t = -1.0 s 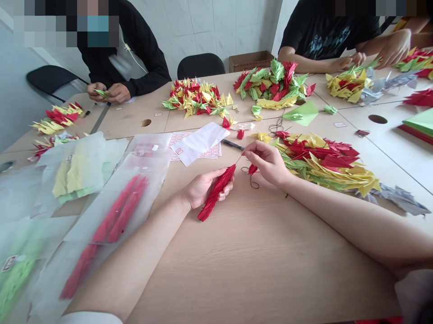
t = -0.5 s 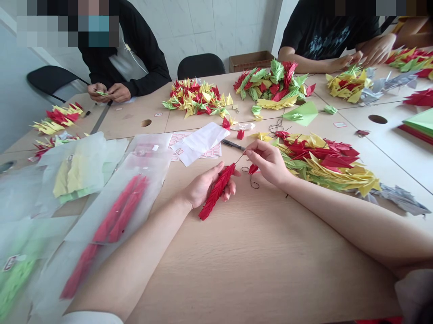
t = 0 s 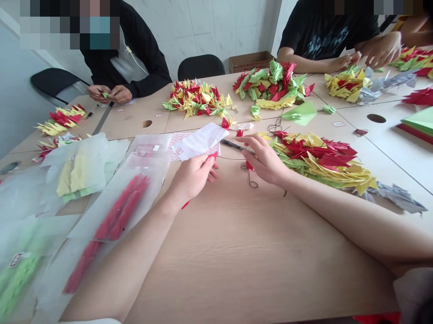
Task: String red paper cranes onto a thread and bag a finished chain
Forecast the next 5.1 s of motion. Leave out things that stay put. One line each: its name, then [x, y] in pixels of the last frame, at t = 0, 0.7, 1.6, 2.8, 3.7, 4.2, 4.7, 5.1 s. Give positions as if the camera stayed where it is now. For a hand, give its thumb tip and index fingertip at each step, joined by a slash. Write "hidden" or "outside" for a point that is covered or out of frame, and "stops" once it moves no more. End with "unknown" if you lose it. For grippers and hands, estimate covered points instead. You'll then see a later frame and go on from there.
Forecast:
chain of red paper cranes: [198, 185] [186, 192] stops
small red paper crane: [249, 166] [238, 163] [229, 171] [226, 170] [227, 173] [229, 173] [233, 173] [232, 177]
left hand: [215, 159]/[217, 170] [222, 173]/[225, 162] [230, 175]/[233, 169] [228, 173]/[227, 171] [226, 174]/[227, 170] [229, 175]/[229, 170] [232, 177]/[231, 173] [230, 175]/[230, 177]
right hand: [247, 152]/[237, 146] [246, 164]/[246, 165] [236, 162]/[240, 165] [235, 170]/[238, 170] [235, 173]/[236, 171] [234, 175]/[231, 171] [234, 175]/[236, 179] [231, 179]/[237, 180]

